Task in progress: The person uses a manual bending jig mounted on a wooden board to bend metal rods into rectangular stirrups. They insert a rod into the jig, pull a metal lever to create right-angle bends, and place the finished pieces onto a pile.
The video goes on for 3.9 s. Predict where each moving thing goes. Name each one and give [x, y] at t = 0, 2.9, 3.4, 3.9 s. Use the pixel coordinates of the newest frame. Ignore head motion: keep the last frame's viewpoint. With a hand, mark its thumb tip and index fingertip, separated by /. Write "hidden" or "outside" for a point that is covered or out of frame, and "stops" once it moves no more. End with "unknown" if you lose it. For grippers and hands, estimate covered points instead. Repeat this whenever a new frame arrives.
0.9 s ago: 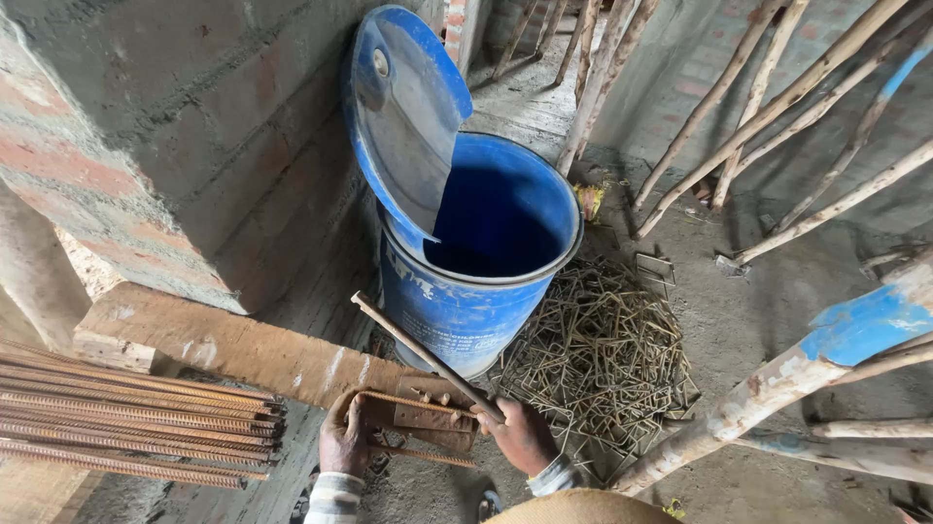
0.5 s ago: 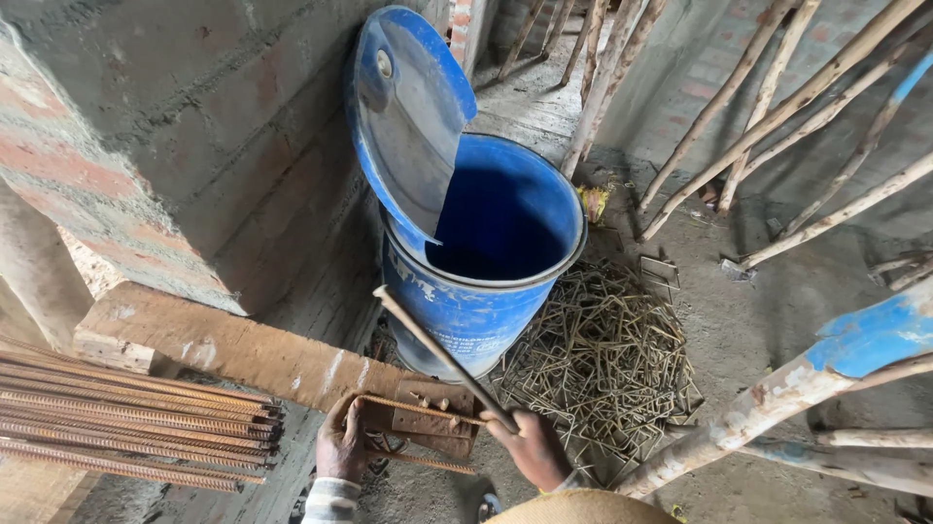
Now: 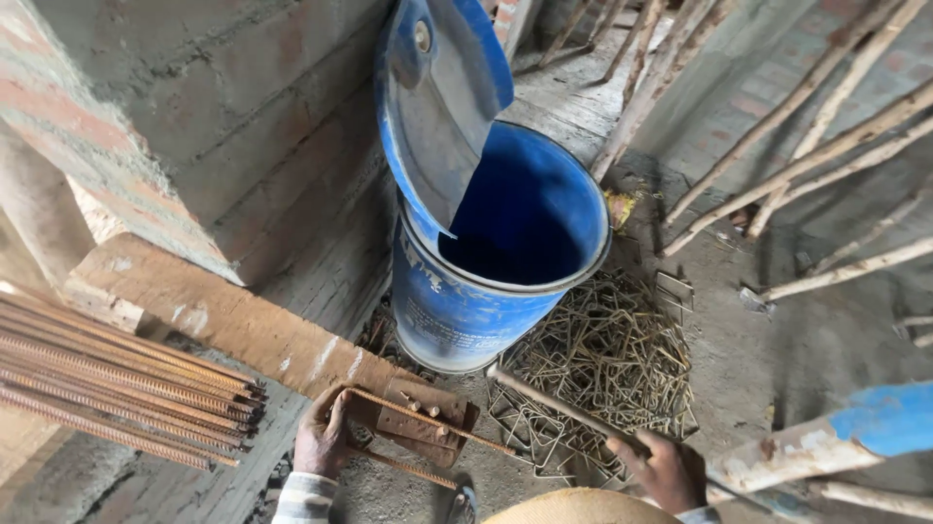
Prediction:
rusty rebar rod bent into a stirrup: [408, 435] [379, 422] [385, 427] [385, 428]

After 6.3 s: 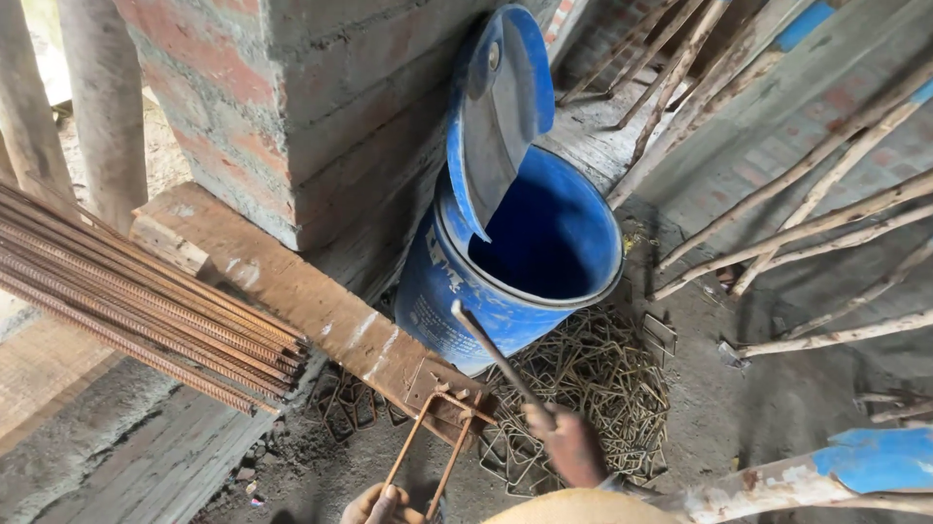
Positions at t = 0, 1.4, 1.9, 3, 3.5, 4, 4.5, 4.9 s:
long metal bending lever: [525, 390] [586, 362] [554, 507] [535, 492] [526, 486] [506, 401] [503, 373] [500, 381]
rusty rebar rod bent into a stirrup: [432, 454] [438, 464] [433, 423] [429, 429] [423, 428] [416, 428] [428, 408] [429, 412]
left hand: [392, 487]/[402, 497] [394, 493]/[411, 485] [405, 437]/[418, 435] [401, 451]/[412, 433] unknown
right hand: [533, 415]/[533, 415] [660, 342]/[652, 327] outside unknown

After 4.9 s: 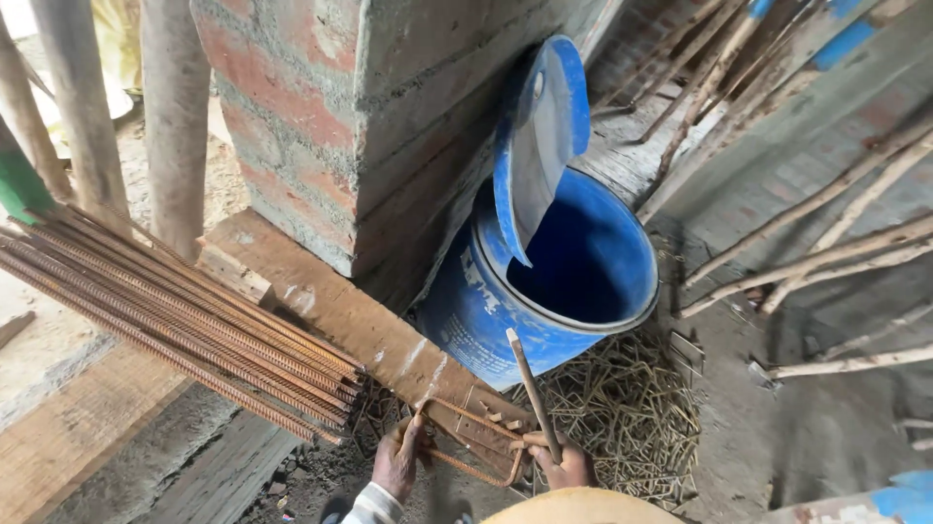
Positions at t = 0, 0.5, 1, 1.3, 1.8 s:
long metal bending lever: [539, 408] [559, 421] [644, 385] [624, 342] [619, 368]
right hand: [537, 450]/[532, 438] [565, 445]/[560, 432] [631, 399]/[652, 381] [619, 373]/[628, 343] [635, 368]/[640, 349]

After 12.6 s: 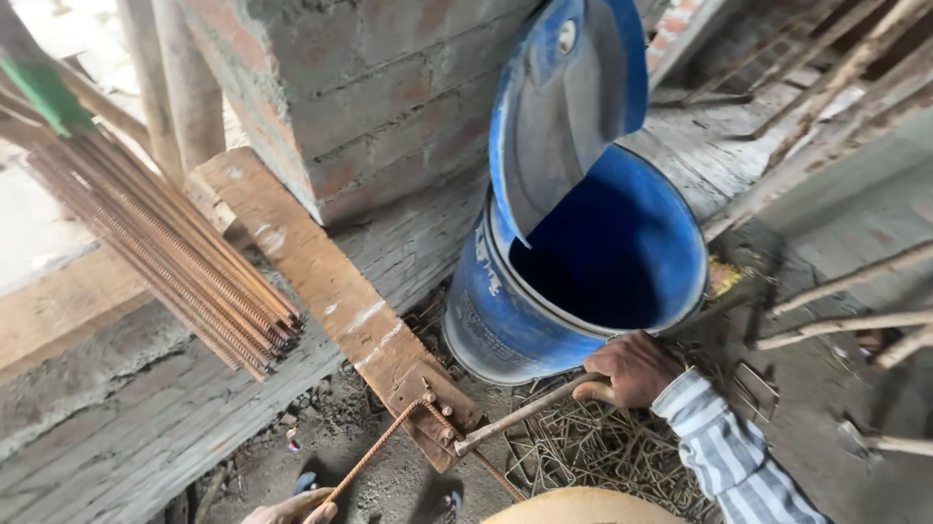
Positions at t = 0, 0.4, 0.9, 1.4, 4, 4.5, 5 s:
long metal bending lever: [595, 377] [593, 384] [608, 480] outside hidden hidden [510, 360]
rusty rebar rod bent into a U shape: [420, 422] [415, 412] [423, 417] [400, 437] [417, 415] [419, 408] [423, 403]
left hand: [330, 507]/[326, 488] [330, 497]/[332, 481] [336, 482]/[356, 468] [345, 477]/[373, 469] [364, 384]/[378, 393] [371, 374]/[385, 383] [364, 369]/[376, 376]
right hand: [576, 397]/[608, 375] [594, 396]/[614, 385] [672, 519]/[699, 517] outside unknown

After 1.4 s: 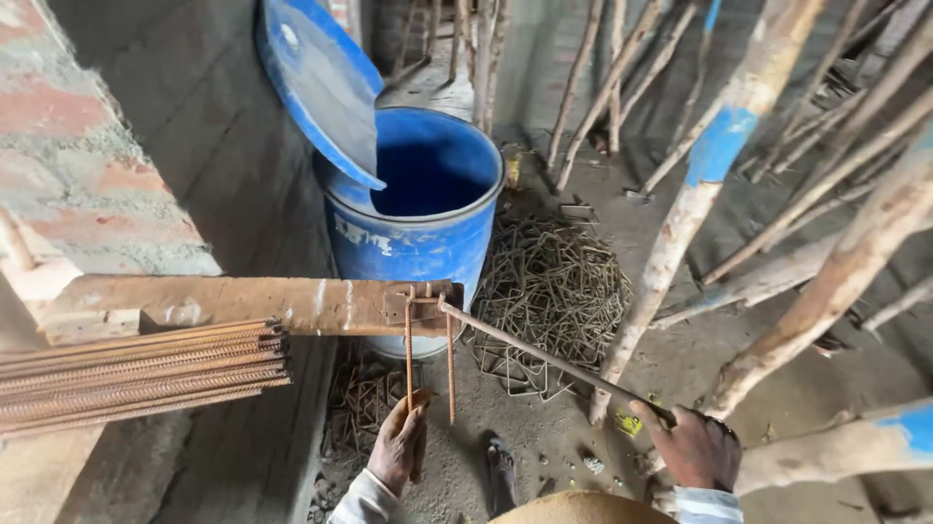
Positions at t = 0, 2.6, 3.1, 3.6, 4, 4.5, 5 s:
long metal bending lever: [576, 371] hidden hidden [452, 275] [450, 271] [553, 256] [488, 213]
rusty rebar rod bent into a U shape: [429, 349] [426, 338] [423, 331] [425, 344] [419, 345] [426, 353] [432, 347]
left hand: [418, 407]/[432, 392] [372, 356]/[388, 356] [370, 345]/[386, 345] [362, 347]/[375, 347] [352, 334]/[358, 326] [360, 345]/[359, 343] [366, 335]/[367, 333]

